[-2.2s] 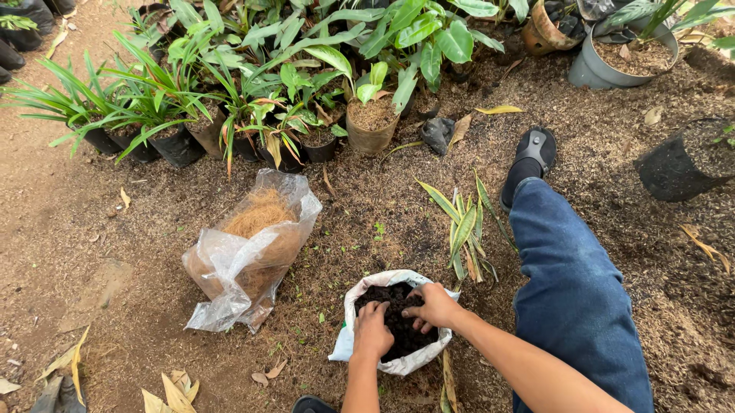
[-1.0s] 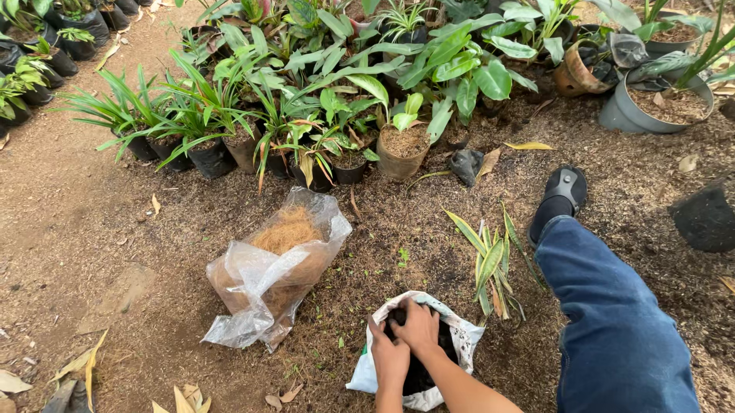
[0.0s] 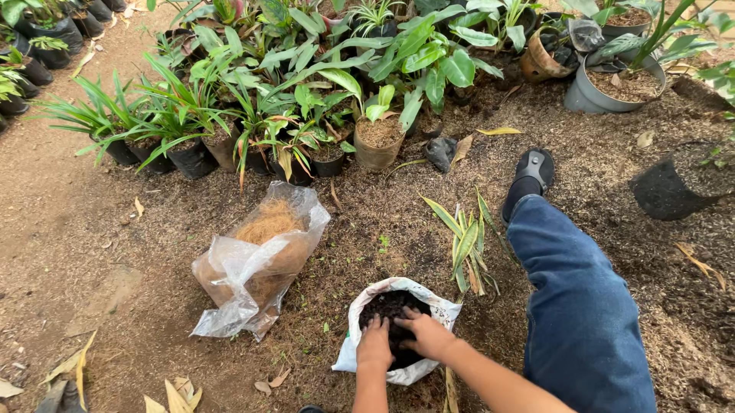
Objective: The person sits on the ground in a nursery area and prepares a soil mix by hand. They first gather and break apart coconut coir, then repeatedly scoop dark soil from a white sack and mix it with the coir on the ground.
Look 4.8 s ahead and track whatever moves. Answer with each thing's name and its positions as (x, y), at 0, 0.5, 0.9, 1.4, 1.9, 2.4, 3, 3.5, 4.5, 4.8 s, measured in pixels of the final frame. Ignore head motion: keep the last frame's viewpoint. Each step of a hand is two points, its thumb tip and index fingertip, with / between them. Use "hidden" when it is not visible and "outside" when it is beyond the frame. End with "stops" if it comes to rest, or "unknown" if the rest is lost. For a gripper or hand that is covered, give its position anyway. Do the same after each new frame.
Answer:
left hand: (391, 359)/(384, 317) (376, 329)/(381, 321) (385, 351)/(383, 309) (402, 374)/(373, 308) (379, 345)/(376, 315) (378, 341)/(379, 318) (390, 352)/(376, 303) (379, 342)/(381, 309) (380, 333)/(355, 304) (379, 346)/(355, 307)
right hand: (405, 349)/(395, 320) (408, 330)/(397, 316) (417, 344)/(393, 327) (411, 356)/(384, 314) (405, 343)/(386, 314) (412, 332)/(395, 307) (400, 352)/(389, 304) (391, 329)/(390, 312) (395, 326)/(387, 308) (386, 332)/(390, 310)

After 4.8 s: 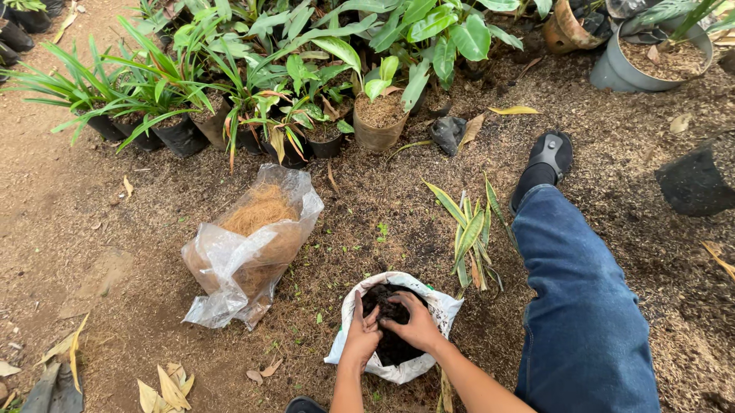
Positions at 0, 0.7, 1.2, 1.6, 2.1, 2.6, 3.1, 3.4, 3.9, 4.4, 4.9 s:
left hand: (379, 335)/(355, 294) (378, 332)/(362, 293) (374, 327)/(372, 298) (374, 332)/(381, 315) (377, 338)/(377, 317) (378, 343)/(382, 326) (372, 330)/(374, 317) stops
right hand: (386, 324)/(390, 300) (398, 324)/(388, 301) (391, 317)/(387, 289) (390, 305)/(397, 302) (384, 345)/(370, 297) (382, 331)/(381, 314) (387, 284)/(390, 284) (385, 332)/(378, 307) (391, 325)/(388, 307) (394, 331)/(388, 311) (394, 314)/(389, 297)

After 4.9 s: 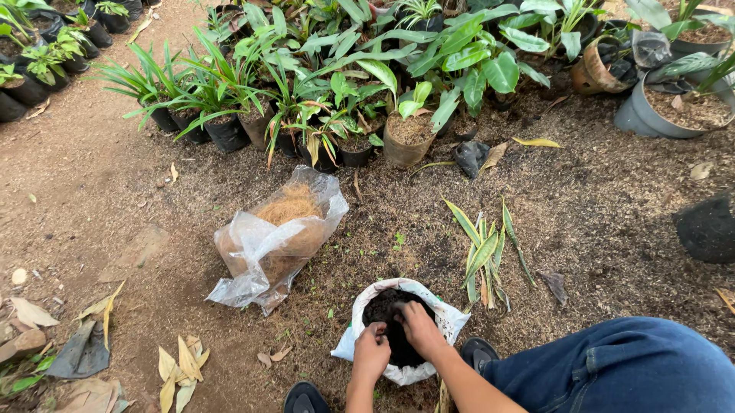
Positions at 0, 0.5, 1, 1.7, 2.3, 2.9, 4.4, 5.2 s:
left hand: (383, 335)/(382, 323) (385, 340)/(381, 327) (377, 339)/(374, 327) (373, 347)/(368, 334) stops
right hand: (399, 319)/(396, 303) (409, 358)/(390, 311) (418, 335)/(400, 318) (389, 325)/(388, 322) (391, 348)/(397, 342) (389, 329)/(396, 325) (359, 277)/(353, 271) (359, 282)/(355, 276)

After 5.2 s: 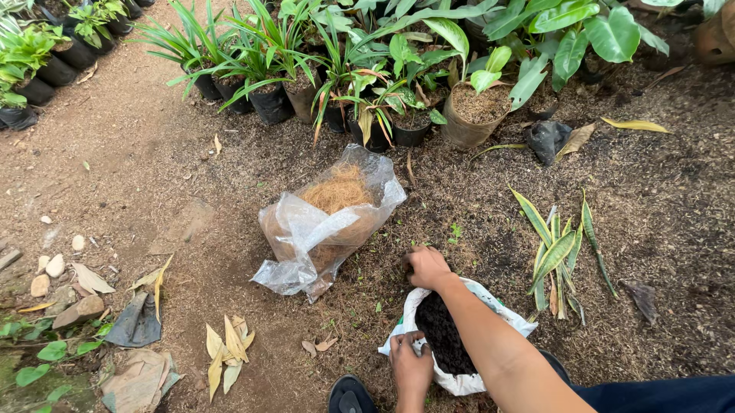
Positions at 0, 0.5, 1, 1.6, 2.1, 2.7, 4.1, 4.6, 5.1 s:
left hand: (426, 348)/(421, 338) (414, 311)/(404, 302) (398, 311)/(386, 294) (392, 310)/(392, 301) (402, 313)/(401, 307) (372, 319)/(357, 303) (384, 305)/(385, 300) (389, 327)/(377, 306) (401, 332)/(394, 316)
right hand: (413, 277)/(408, 270) (415, 277)/(414, 260) (407, 314)/(397, 290) (411, 327)/(406, 305) (418, 314)/(415, 296) (429, 320)/(419, 305) (483, 326)/(477, 320) (491, 319)/(487, 304) (473, 340)/(473, 331)

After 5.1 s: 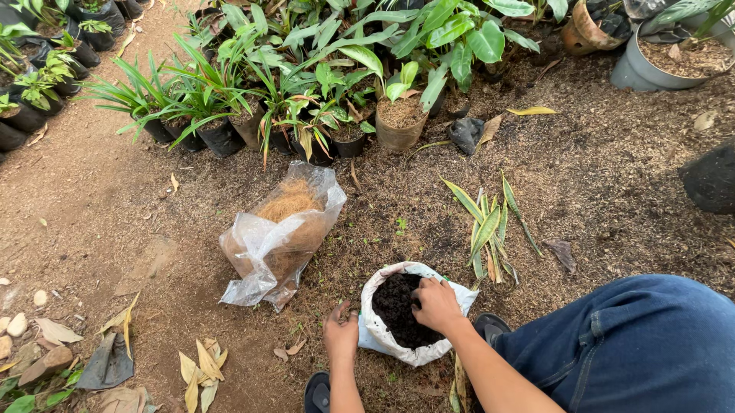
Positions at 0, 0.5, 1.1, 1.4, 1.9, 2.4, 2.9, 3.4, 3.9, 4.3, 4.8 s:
left hand: (354, 312)/(347, 301) (356, 311)/(348, 301) (361, 316)/(351, 306) (363, 316)/(355, 306) (363, 316)/(355, 306) (364, 318)/(355, 308) stops
right hand: (417, 308)/(417, 301) (425, 277)/(427, 274) (432, 270)/(421, 255) (419, 294)/(417, 288) (422, 274)/(419, 272) (440, 297)/(439, 292) (456, 324)/(457, 322) (435, 260)/(442, 226) (422, 298)/(424, 295) (427, 273)/(430, 273) (413, 280)/(413, 268)

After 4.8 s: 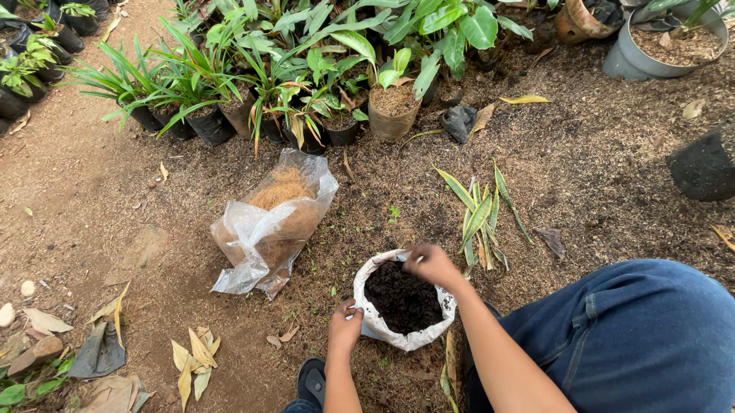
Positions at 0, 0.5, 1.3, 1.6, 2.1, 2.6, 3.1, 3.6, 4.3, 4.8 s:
left hand: (360, 309)/(352, 299) (359, 308)/(351, 299) (361, 307)/(353, 298) (360, 306)/(353, 298) (360, 305)/(353, 297) (361, 306)/(354, 298) (377, 293)/(345, 291) (365, 312)/(347, 308) (357, 318)/(357, 302) (371, 315)/(371, 301)
right hand: (405, 266)/(405, 255) (405, 316)/(399, 316) (381, 289)/(381, 280) (376, 289)/(376, 286) (387, 275)/(385, 275) (395, 283)/(391, 277) (425, 270)/(414, 263) (432, 276)/(448, 258) (444, 281)/(443, 279) (433, 290)/(432, 285)

